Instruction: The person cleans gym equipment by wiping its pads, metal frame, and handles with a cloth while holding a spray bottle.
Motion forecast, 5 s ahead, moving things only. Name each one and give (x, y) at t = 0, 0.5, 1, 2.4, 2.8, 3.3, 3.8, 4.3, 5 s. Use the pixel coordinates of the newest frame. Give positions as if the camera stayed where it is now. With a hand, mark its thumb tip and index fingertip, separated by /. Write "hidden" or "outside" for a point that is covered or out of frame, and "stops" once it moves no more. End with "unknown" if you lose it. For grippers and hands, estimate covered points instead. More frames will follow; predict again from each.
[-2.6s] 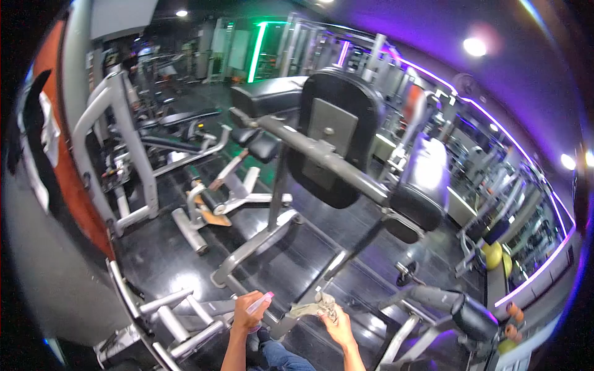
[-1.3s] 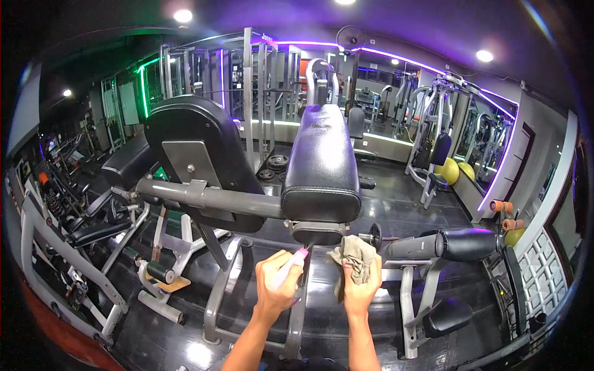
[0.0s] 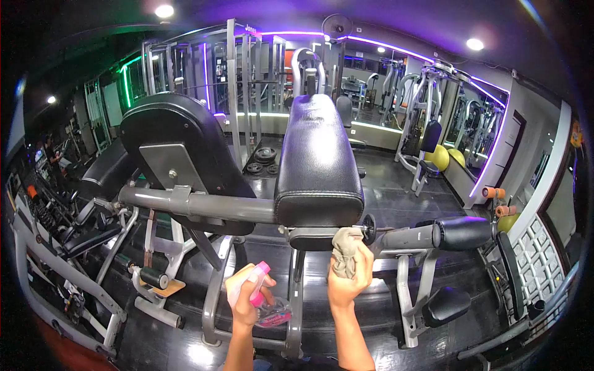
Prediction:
clear spray bottle with pink nozzle: (263, 301) (263, 292) (265, 271) (246, 242) (247, 243) (245, 243) (245, 244) (228, 252) (183, 214)
beige cleaning cloth: (346, 252) (293, 257) (383, 248) (286, 226) (309, 221) (341, 235) (360, 219) (304, 274) (252, 216)
left hand: (251, 278)/(270, 284) (240, 265)/(263, 271) (257, 244)/(277, 253) (241, 209)/(265, 208) (243, 209)/(266, 210) (242, 209)/(263, 212) (243, 210)/(262, 216) (233, 220)/(253, 224) (190, 209)/(193, 216)
right hand: (332, 254)/(348, 244) (291, 272)/(292, 259) (371, 248)/(389, 236) (288, 243)/(284, 223) (304, 232)/(307, 213) (340, 241)/(343, 226) (346, 222)/(365, 204) (302, 273)/(309, 258) (246, 221)/(258, 201)

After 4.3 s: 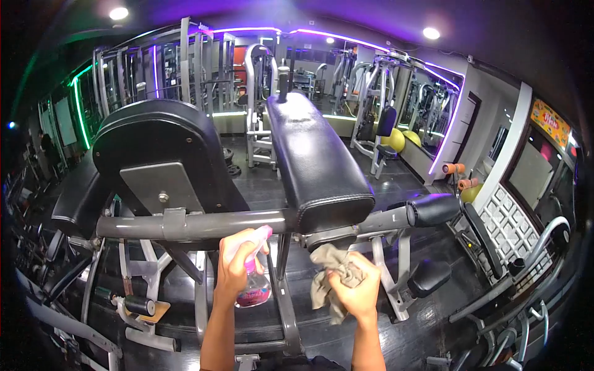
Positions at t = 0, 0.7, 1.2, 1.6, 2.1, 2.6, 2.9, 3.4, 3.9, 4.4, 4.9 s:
clear spray bottle with pink nozzle: (251, 274) (190, 243) (175, 234) (177, 238) (161, 249) (142, 253) (145, 259) (144, 259) (143, 260) (142, 263) (140, 266)
beige cleaning cloth: (332, 275) (268, 231) (234, 231) (228, 233) (239, 250) (253, 255) (206, 266) (196, 263) (216, 243) (211, 232) (200, 230)
left hand: (252, 239)/(268, 238) (199, 236)/(201, 243) (182, 229)/(183, 232) (184, 231)/(185, 238) (152, 225)/(177, 238) (133, 225)/(153, 232) (137, 227)/(157, 231) (138, 229)/(157, 234) (141, 230)/(157, 235) (140, 231)/(156, 237) (132, 236)/(150, 241)
right hand: (330, 275)/(333, 260) (263, 237)/(271, 214) (237, 244)/(236, 216) (225, 247)/(230, 226) (235, 257)/(244, 239) (265, 241)/(276, 232) (223, 246)/(238, 237) (190, 260)/(212, 246) (216, 244)/(217, 224) (210, 230)/(214, 212) (197, 236)/(193, 220)

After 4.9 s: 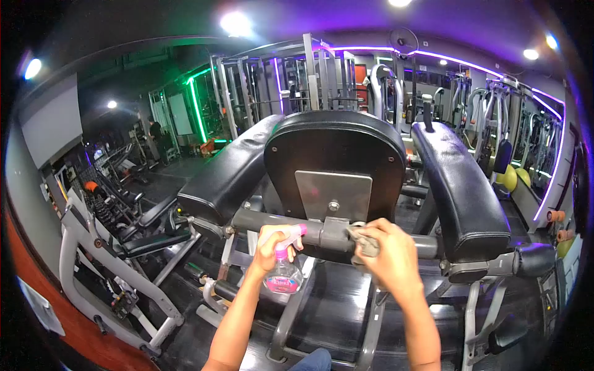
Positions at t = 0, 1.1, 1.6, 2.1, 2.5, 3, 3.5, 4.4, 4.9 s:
clear spray bottle with pink nozzle: (283, 264) (254, 284) (261, 288) (257, 262) (260, 223) (267, 243) stops
beige cleaning cloth: (365, 244) (330, 266) (335, 269) (345, 278) (345, 253) (311, 146) (271, 175) (300, 180) (320, 189)
left hand: (284, 235)/(300, 243) (246, 259)/(267, 265) (253, 261)/(275, 267) (241, 220)/(271, 228) (247, 173)/(274, 184) (258, 205)/(286, 213) (264, 213)/(289, 223) (268, 219)/(290, 225) (264, 215)/(289, 227)
right hand: (360, 249)/(360, 233) (361, 258)/(373, 259) (359, 254)/(355, 250) (350, 267)/(357, 251) (362, 259)/(353, 230) (316, 166)/(301, 127) (284, 196)/(254, 173) (320, 188)/(296, 164) (327, 198)/(317, 177)

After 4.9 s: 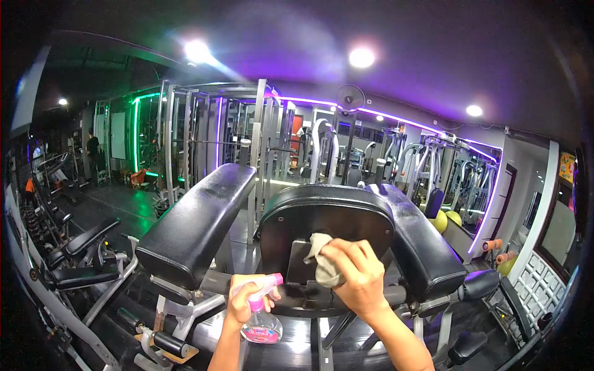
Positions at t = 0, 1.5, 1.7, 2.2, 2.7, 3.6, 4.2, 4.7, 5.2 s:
clear spray bottle with pink nozzle: (260, 313) (264, 313) (263, 313) (261, 314) (262, 313) (214, 329) (219, 331) (234, 334) (273, 313)
beige cleaning cloth: (324, 260) (372, 273) (375, 261) (354, 276) (296, 273) (280, 266) (275, 286) (301, 265) (318, 269)
left hand: (254, 283)/(275, 292) (259, 285)/(277, 292) (254, 283)/(274, 293) (253, 284)/(274, 292) (250, 283)/(273, 288) (199, 298)/(225, 304) (206, 305)/(231, 310) (218, 306)/(244, 312) (267, 290)/(282, 291)
right hand: (327, 267)/(325, 249) (366, 275)/(378, 262) (369, 257)/(382, 245) (353, 276)/(359, 264) (300, 280)/(294, 266) (291, 268)/(278, 253) (290, 287)/(274, 278) (309, 275)/(300, 263) (324, 270)/(317, 256)

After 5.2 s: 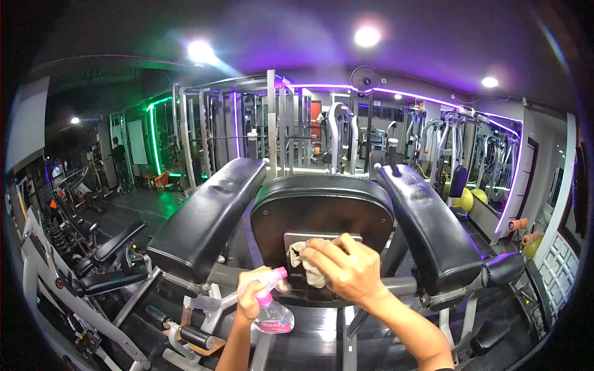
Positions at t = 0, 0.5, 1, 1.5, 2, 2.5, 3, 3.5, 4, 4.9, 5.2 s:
clear spray bottle with pink nozzle: (270, 305) (263, 306) (266, 308) (264, 311) (265, 317) (278, 349) (289, 345) (268, 359) (260, 361) (282, 362) (284, 363)
beige cleaning cloth: (309, 262) (315, 285) (340, 265) (363, 280) (361, 283) (344, 341) (330, 357) (297, 307) (324, 312) (345, 312) (343, 322)
left hand: (262, 283)/(281, 284) (261, 286)/(276, 292) (263, 284)/(279, 290) (260, 285)/(280, 287) (264, 285)/(282, 290) (279, 334)/(294, 328) (289, 328)/(297, 332) (260, 346)/(273, 346) (252, 347)/(266, 348) (275, 348)/(287, 350) (277, 349)/(289, 351)
right hand: (317, 263)/(307, 249) (323, 286)/(316, 278) (346, 269)/(339, 255) (370, 277)/(363, 268) (360, 287)/(361, 276) (352, 330)/(355, 324) (332, 362)/(342, 344) (302, 314)/(301, 299) (326, 314)/(329, 305) (346, 304)/(356, 295) (343, 321)/(351, 310)

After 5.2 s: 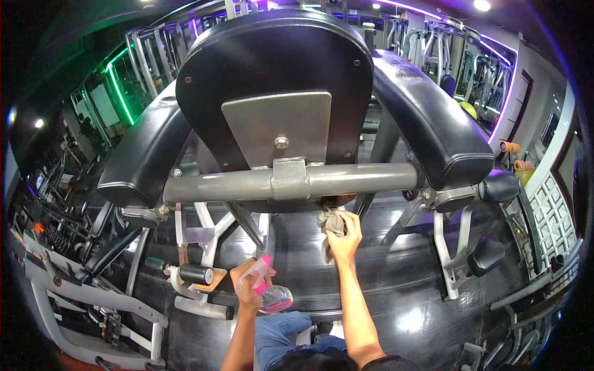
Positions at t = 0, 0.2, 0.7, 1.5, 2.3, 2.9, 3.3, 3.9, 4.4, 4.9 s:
clear spray bottle with pink nozzle: (265, 288) (265, 285) (267, 290) (249, 286) (234, 295) (233, 302) (227, 299) (214, 299) (210, 300) (191, 302)
beige cleaning cloth: (331, 228) (348, 213) (312, 234) (312, 218) (280, 226) (272, 227) (260, 227) (249, 226) (249, 216) (246, 228)
left hand: (252, 272)/(271, 272) (252, 271)/(267, 266) (251, 275)/(270, 273) (229, 271)/(249, 268) (213, 280)/(232, 274) (215, 287)/(236, 282) (208, 285)/(229, 280) (195, 284)/(214, 279) (192, 286)/(210, 280) (171, 288)/(193, 282)
right hand: (332, 226)/(339, 212) (349, 208)/(361, 196) (311, 223)/(323, 215) (310, 223)/(321, 210) (284, 226)/(286, 212) (277, 228)/(275, 216) (267, 229)/(264, 217) (256, 223)/(257, 211) (253, 213)/(255, 199) (257, 239)/(249, 216)

